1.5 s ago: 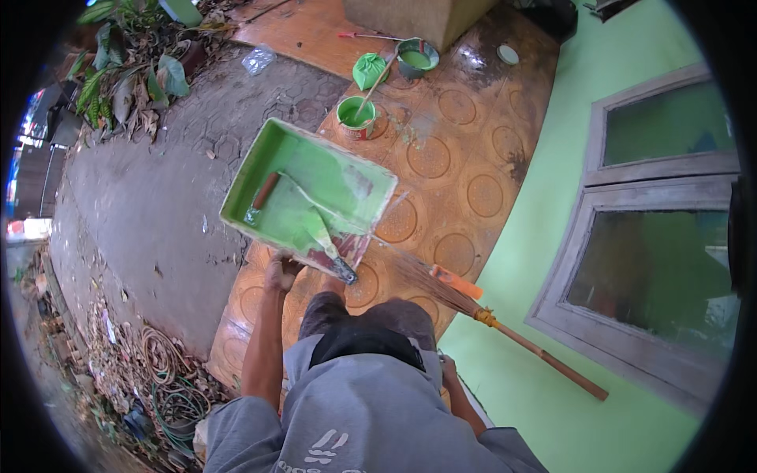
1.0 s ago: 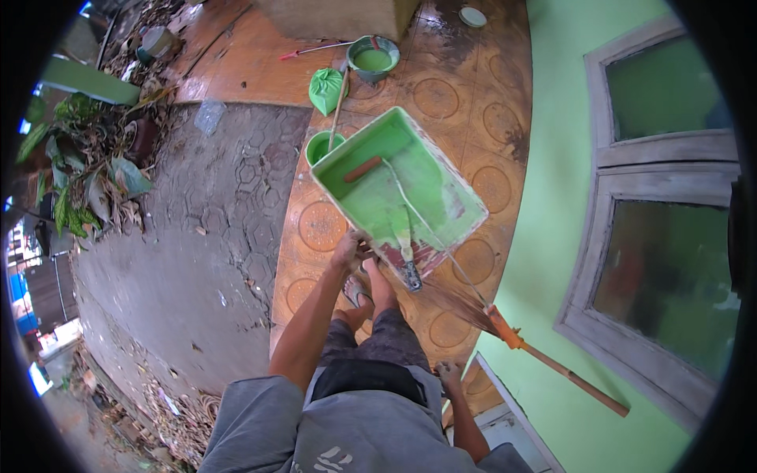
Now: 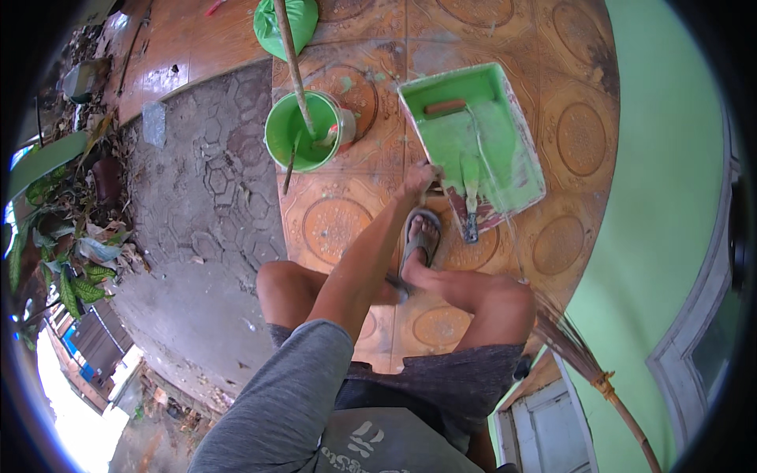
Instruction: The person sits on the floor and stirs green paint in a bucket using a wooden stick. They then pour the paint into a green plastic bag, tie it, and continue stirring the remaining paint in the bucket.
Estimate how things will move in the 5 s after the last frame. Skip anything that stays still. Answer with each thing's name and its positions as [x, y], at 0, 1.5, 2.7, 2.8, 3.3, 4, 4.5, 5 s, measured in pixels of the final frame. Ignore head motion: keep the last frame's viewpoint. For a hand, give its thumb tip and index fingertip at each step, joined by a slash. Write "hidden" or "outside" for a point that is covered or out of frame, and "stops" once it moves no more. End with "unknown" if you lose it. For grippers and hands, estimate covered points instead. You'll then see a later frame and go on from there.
green paint tray: [473, 148] [474, 111] stops
black-handled paint scraper: [471, 195] hidden [458, 155] stops
paintbrush with red-tipped handle: [328, 136] [333, 135] [291, 139] [288, 146] [299, 153] [298, 148] [296, 149] [315, 138]
left hand: [448, 173]/[450, 167] [291, 148]/[289, 142] [289, 141]/[302, 139] [296, 143]/[308, 143] [307, 152]/[319, 153] [304, 157]/[313, 160] [300, 155]/[309, 158] [327, 150]/[339, 157]
right hand: [474, 365]/[474, 364] [348, 110]/[354, 109] [308, 138]/[314, 131] [304, 150]/[305, 141] [309, 182]/[307, 170] [344, 117]/[348, 119] [345, 115]/[349, 116] [354, 122]/[370, 122]

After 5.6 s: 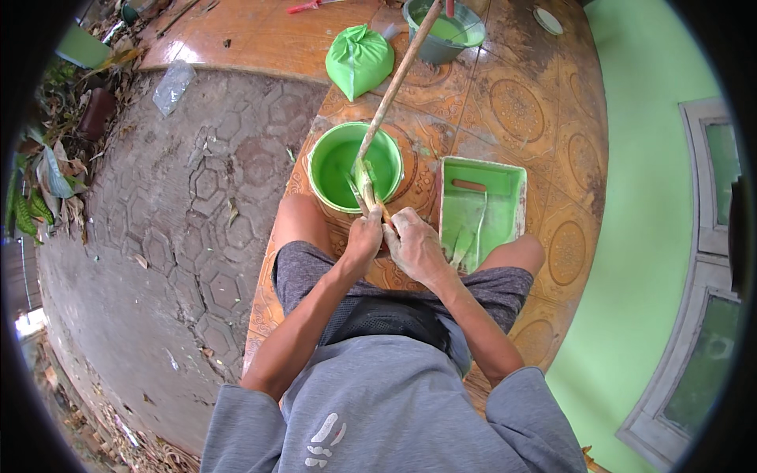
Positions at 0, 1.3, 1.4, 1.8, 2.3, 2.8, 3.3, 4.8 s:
white bucket of green paint: [355, 167] [355, 167] [355, 167] [355, 167] [355, 167] [355, 167] [361, 172] [391, 180]
long wooden stick: [399, 76] [399, 76] [399, 76] [399, 76] [399, 76] [399, 76] [395, 102] [475, 256]
paintbrush with red-tipped handle: [364, 189] [280, 144] [281, 129] [309, 7] [432, 10] [463, 40] stops
paintbrush with yellow handle: [375, 197] [292, 152] [295, 138] [298, 35] [435, 19] hidden hidden hidden
left hand: [377, 210]/[390, 225] [252, 153]/[265, 179] [245, 138]/[258, 167] outside/[260, 25] [434, 6]/[429, 17] [352, 53]/[347, 63] [322, 188]/[323, 180] [354, 186]/[362, 161]
right hand: [387, 228]/[395, 226] [411, 134]/[417, 137] [405, 127]/[416, 125] [397, 137]/[416, 126] [397, 142]/[417, 129] [399, 139]/[420, 126] [394, 90]/[391, 94] [424, 223]/[423, 222]

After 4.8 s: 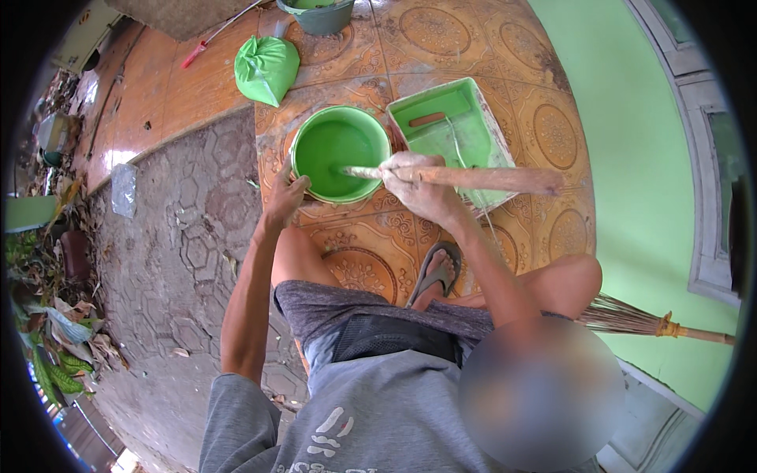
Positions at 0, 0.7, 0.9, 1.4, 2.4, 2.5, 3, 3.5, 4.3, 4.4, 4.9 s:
green paint tray: [455, 140] [455, 140] [455, 140] [455, 140] [447, 145] [448, 144] [461, 146] [478, 142] stops
black-handled paint scraper: [450, 197] [450, 197] [450, 197] [450, 197] [450, 197] [450, 197] [450, 197] [450, 197] [459, 188] [477, 178] [482, 149]
white bucket of green paint: [341, 154] [360, 134] [362, 131] [365, 131] [354, 129] [353, 129] [349, 129] stops
long wooden stick: [452, 177] [457, 134] [458, 144] [458, 112] [475, 69] stops
left hand: [309, 178]/[305, 153] [330, 154]/[326, 137] [335, 152]/[328, 138] [330, 150]/[331, 144] [308, 137]/[315, 150] [308, 138]/[315, 150] [309, 137]/[310, 146] [295, 141]/[281, 135] [296, 138]/[287, 135] [299, 136]/[288, 131] [296, 136]/[285, 128]
right hand: [386, 174]/[385, 173] [399, 137]/[401, 140] [405, 140]/[410, 146] [409, 128]/[410, 130] [508, 166]/[506, 172] [507, 166]/[506, 171] [521, 201]/[521, 202] [529, 164]/[530, 168] [468, 211]/[470, 212] [483, 200]/[484, 200] [484, 172]/[490, 168]

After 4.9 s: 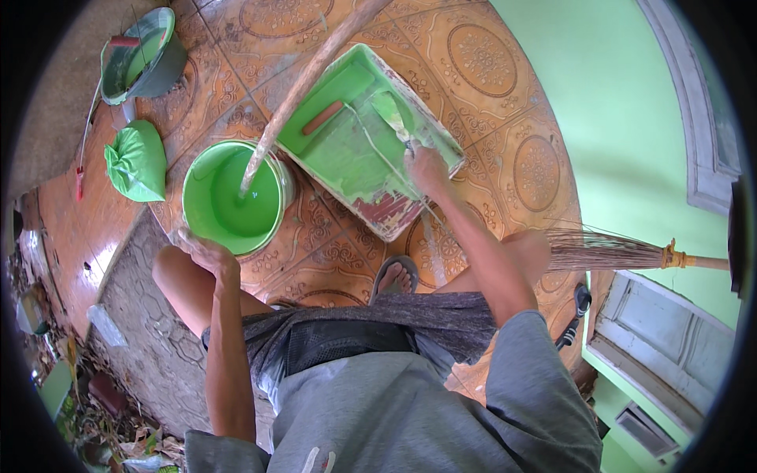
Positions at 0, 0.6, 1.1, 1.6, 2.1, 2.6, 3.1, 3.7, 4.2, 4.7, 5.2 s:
black-handled paint scraper: [397, 124] [421, 143] [427, 154] [488, 120] [455, 143] [489, 137] [439, 176] stops
white bucket of green paint: [235, 197] [239, 194] [239, 195] [237, 193] [236, 194] [239, 192] [236, 196] [249, 161] [262, 118] [268, 113] [266, 112]
left hand: [195, 230]/[183, 225] [198, 226]/[184, 219] [200, 224]/[186, 220] [199, 223]/[183, 220] [198, 224]/[181, 220] [197, 223]/[185, 219] [199, 221]/[186, 214] [194, 178]/[231, 180] [196, 137]/[224, 147] [203, 126]/[224, 130] [116, 164]/[115, 163]
right hand: [409, 153]/[416, 142] [431, 175]/[437, 158] [442, 185]/[446, 171] [488, 161]/[494, 152] [489, 169]/[490, 158] [472, 172]/[479, 164] [459, 195]/[468, 191] [423, 205]/[423, 189] [382, 209]/[379, 189] [366, 191]/[366, 171] [402, 277]/[411, 252]

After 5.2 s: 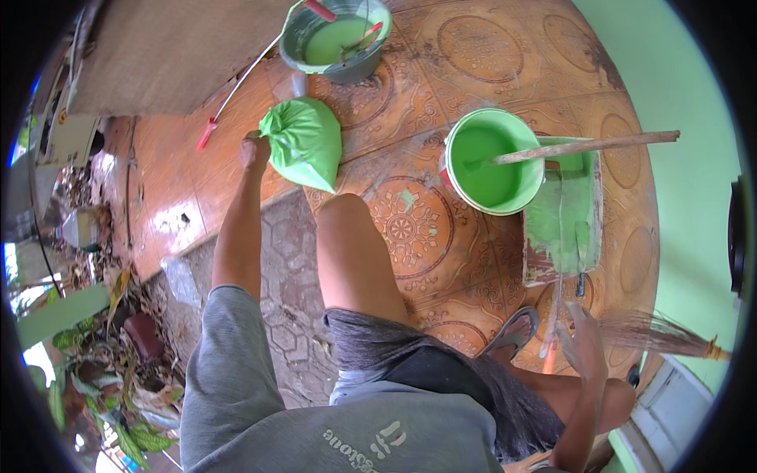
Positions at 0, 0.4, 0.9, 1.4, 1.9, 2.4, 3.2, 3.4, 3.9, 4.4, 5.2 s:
long wooden stick: [587, 145] [587, 145] [587, 145] [582, 115] [549, 97] [542, 106] [542, 106] [542, 106] [542, 106] [556, 86] [476, 44]
green plastic bag of paint: [302, 142] [300, 142] [302, 143] [315, 152] [368, 183] [397, 194] [394, 206] [414, 229] [426, 241] [415, 232] [414, 230]
left hand: [262, 135]/[258, 134] [264, 122]/[262, 121] [257, 127]/[258, 129] [269, 127]/[271, 126] [333, 157]/[335, 157] [374, 172]/[371, 172] [370, 202]/[365, 203] [389, 226]/[384, 226] [425, 222]/[428, 208] [519, 106]/[512, 88] [480, 77]/[471, 74]
right hand: [561, 326]/[569, 308] [542, 376]/[550, 363] [564, 214]/[570, 209] [574, 111]/[567, 117] [549, 99]/[545, 101] [551, 115]/[560, 118] [392, 221]/[393, 211] [406, 233]/[413, 214] [421, 239]/[422, 235] [417, 234]/[416, 234] [424, 235]/[423, 232]

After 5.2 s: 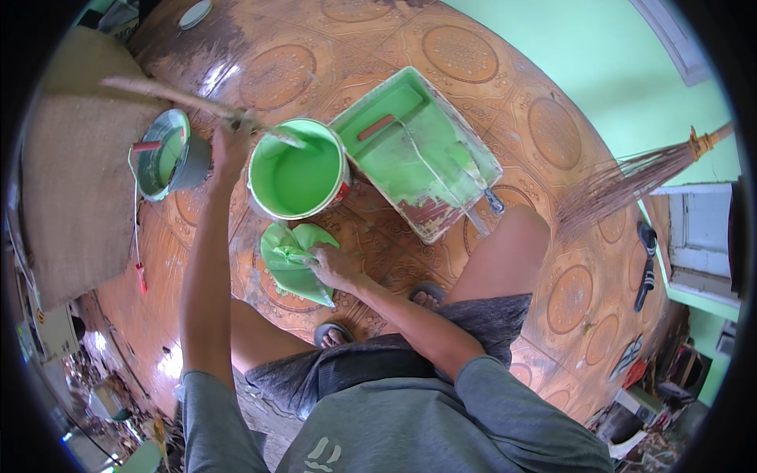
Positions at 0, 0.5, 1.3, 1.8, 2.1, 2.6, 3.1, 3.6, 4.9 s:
long wooden stick: [207, 106] [234, 90] [258, 126] stops
green plastic bag of paint: [297, 260] [297, 261] [297, 261] [300, 267] [331, 277] [366, 279] [379, 270] [373, 263] [378, 240]
left hand: [248, 114]/[247, 116] [266, 103]/[264, 101] [212, 195]/[218, 192] [268, 241]/[280, 237] [295, 242]/[316, 240] [360, 234]/[393, 237] [377, 253]/[402, 260] [369, 251]/[385, 254] [393, 242]/[407, 234]
right hand: [304, 260]/[308, 257] [306, 259]/[311, 254] [304, 250]/[309, 245] [292, 257]/[297, 256] [323, 277]/[327, 275] [352, 277]/[365, 284] [331, 202]/[352, 219] [321, 189]/[345, 198] [312, 189]/[335, 187]

